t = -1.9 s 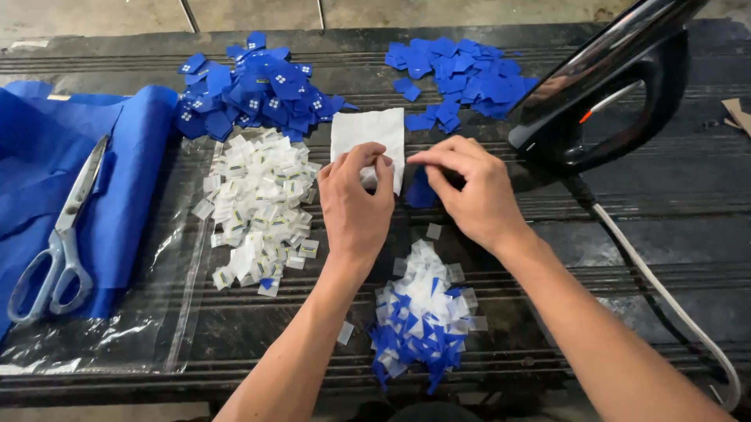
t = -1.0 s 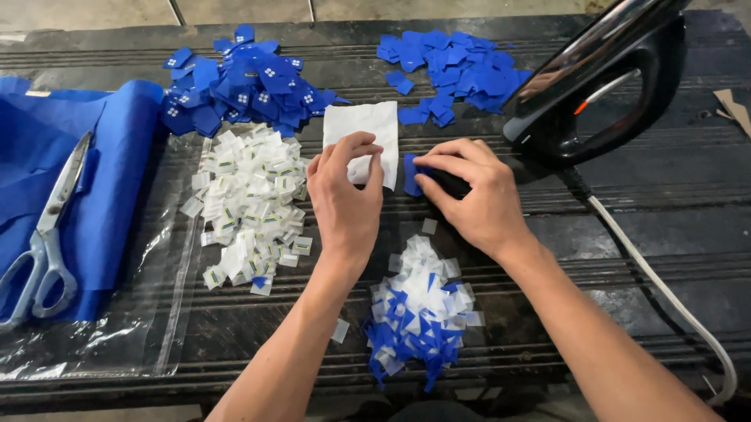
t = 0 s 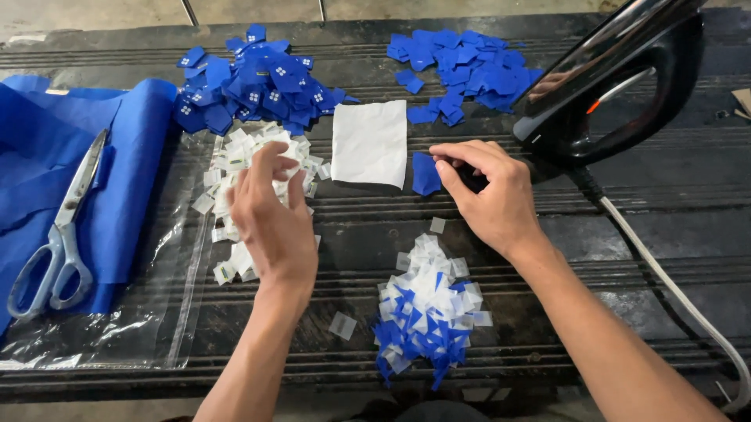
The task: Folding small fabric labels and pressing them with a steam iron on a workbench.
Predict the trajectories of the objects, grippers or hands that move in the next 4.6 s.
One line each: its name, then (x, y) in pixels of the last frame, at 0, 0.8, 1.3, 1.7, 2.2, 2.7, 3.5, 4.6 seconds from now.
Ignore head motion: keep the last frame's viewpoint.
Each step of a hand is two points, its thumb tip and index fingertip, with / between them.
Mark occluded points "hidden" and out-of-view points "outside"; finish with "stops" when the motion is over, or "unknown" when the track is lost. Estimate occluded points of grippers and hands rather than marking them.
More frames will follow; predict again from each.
left hand: (297, 175)/(287, 146) (436, 175)/(402, 117) (432, 177)/(404, 111) (432, 161)/(406, 110) (421, 162)/(395, 109) (422, 186)/(417, 164) stops
right hand: (439, 160)/(431, 153) (440, 159)/(437, 154) (438, 161)/(439, 162) (442, 158)/(442, 162) (426, 174)/(431, 160) (430, 175)/(430, 164) (431, 179)/(430, 157) (428, 181)/(427, 153)

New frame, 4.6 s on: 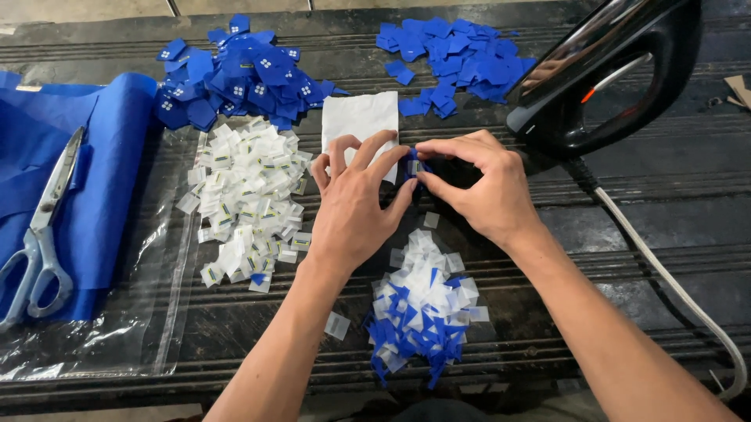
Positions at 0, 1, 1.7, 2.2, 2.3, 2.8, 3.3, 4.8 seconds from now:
white pressing cloth: (360, 130) (360, 130) (354, 116) (426, 149) (428, 146) (431, 148) (426, 169) (423, 176)
left hand: (412, 183)/(408, 153) (408, 180)/(407, 150) (342, 156)/(350, 126) (405, 194)/(421, 165) (423, 213)/(424, 207) (436, 260)/(438, 245) (379, 159)/(364, 143) (391, 164)/(367, 144)
right hand: (420, 175)/(418, 147) (423, 179)/(423, 138) (439, 147)/(434, 133) (462, 130)/(452, 148) (465, 129)/(454, 147) (471, 128)/(461, 150) (460, 141)/(457, 167) (453, 150)/(471, 158)

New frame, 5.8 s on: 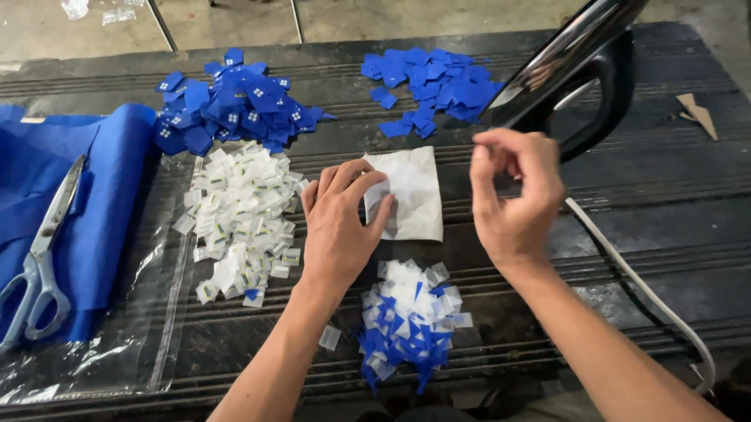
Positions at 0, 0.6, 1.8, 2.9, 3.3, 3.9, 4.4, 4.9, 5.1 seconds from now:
black steam iron: (563, 82) (570, 76) (523, 178) (512, 174) (514, 178) (532, 75) (568, 73) (569, 78) (565, 85)
right hand: (485, 143)/(478, 140) (588, 118)/(592, 114) (475, 141)/(526, 152) (461, 150)/(508, 148) (467, 154)/(514, 151) (588, 17)/(577, 70) (643, 64)/(609, 97) (643, 82)/(603, 109) (654, 107)/(640, 112)

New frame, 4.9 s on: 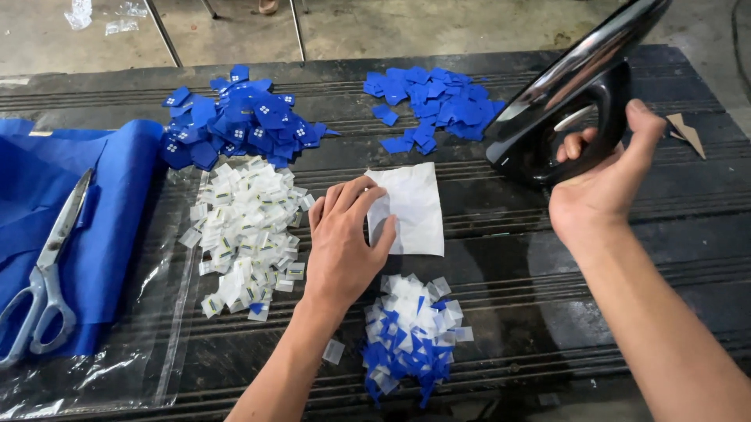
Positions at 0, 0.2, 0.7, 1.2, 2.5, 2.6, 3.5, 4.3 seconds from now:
white pressing cloth: (406, 210) (406, 210) (405, 209) (400, 177) (347, 185) stops
left hand: (392, 218)/(386, 197) (392, 220)/(385, 199) (410, 262)/(405, 206) (380, 200)/(388, 192) (390, 219)/(395, 209) (382, 218)/(391, 204) (402, 206)/(389, 174) (386, 197)/(376, 171)
right hand: (635, 110)/(598, 132) (646, 132)/(632, 135) (452, 192)/(450, 182) (450, 195)/(454, 194) (408, 219)/(415, 190) (405, 217)/(410, 193) (395, 210)/(402, 188) (400, 201)/(395, 184)

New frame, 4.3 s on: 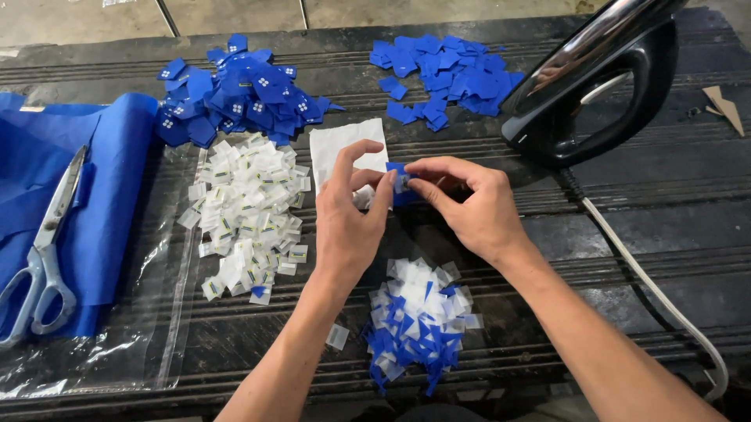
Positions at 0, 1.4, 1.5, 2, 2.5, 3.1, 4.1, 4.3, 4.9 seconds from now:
white pressing cloth: (350, 162) (350, 162) (350, 162) (350, 162) (350, 162) (350, 162) (355, 164) (354, 159) (407, 188)
left hand: (393, 178)/(382, 149) (385, 182)/(381, 154) (386, 183)/(382, 154) (385, 180)/(376, 151) (392, 187)/(379, 144) (396, 189)/(384, 149) (391, 195)/(375, 172) (377, 184)/(371, 179) (406, 180)/(413, 177)
right hand: (408, 182)/(403, 164) (407, 189)/(402, 177) (407, 189)/(402, 176) (397, 203)/(400, 175) (403, 187)/(403, 173) (417, 172)/(409, 172) (419, 179)/(422, 170) (419, 177)/(419, 170) (430, 173)/(434, 159)

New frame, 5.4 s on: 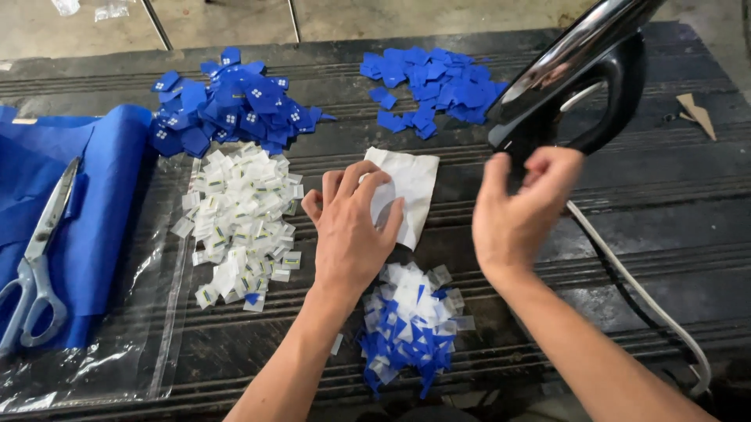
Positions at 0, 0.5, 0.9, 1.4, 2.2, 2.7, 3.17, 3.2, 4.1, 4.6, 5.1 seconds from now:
white pressing cloth: (400, 196) (400, 196) (400, 196) (400, 196) (400, 196) (400, 196) (400, 196) (400, 196) (400, 196) (398, 190) (397, 172)
black steam iron: (570, 84) (572, 79) (527, 107) (527, 180) (518, 180) (521, 180) (518, 177) (516, 176) (568, 71) (571, 81) (569, 80)
left hand: (399, 201)/(388, 185) (405, 205)/(389, 188) (410, 209)/(385, 185) (408, 219)/(382, 184) (406, 221)/(383, 182) (406, 222)/(382, 182) (405, 222)/(383, 182) (405, 222)/(383, 182) (434, 235)/(400, 183) (404, 229)/(398, 194) (398, 194)/(400, 186)
right hand: (504, 159)/(528, 165) (601, 101)/(604, 98) (549, 45)/(555, 100) (504, 121)/(532, 153) (474, 142)/(510, 160) (478, 145)/(509, 155) (474, 142)/(506, 155) (472, 142)/(504, 155) (656, 32)/(625, 70) (646, 64)/(618, 90) (550, 145)/(555, 153)

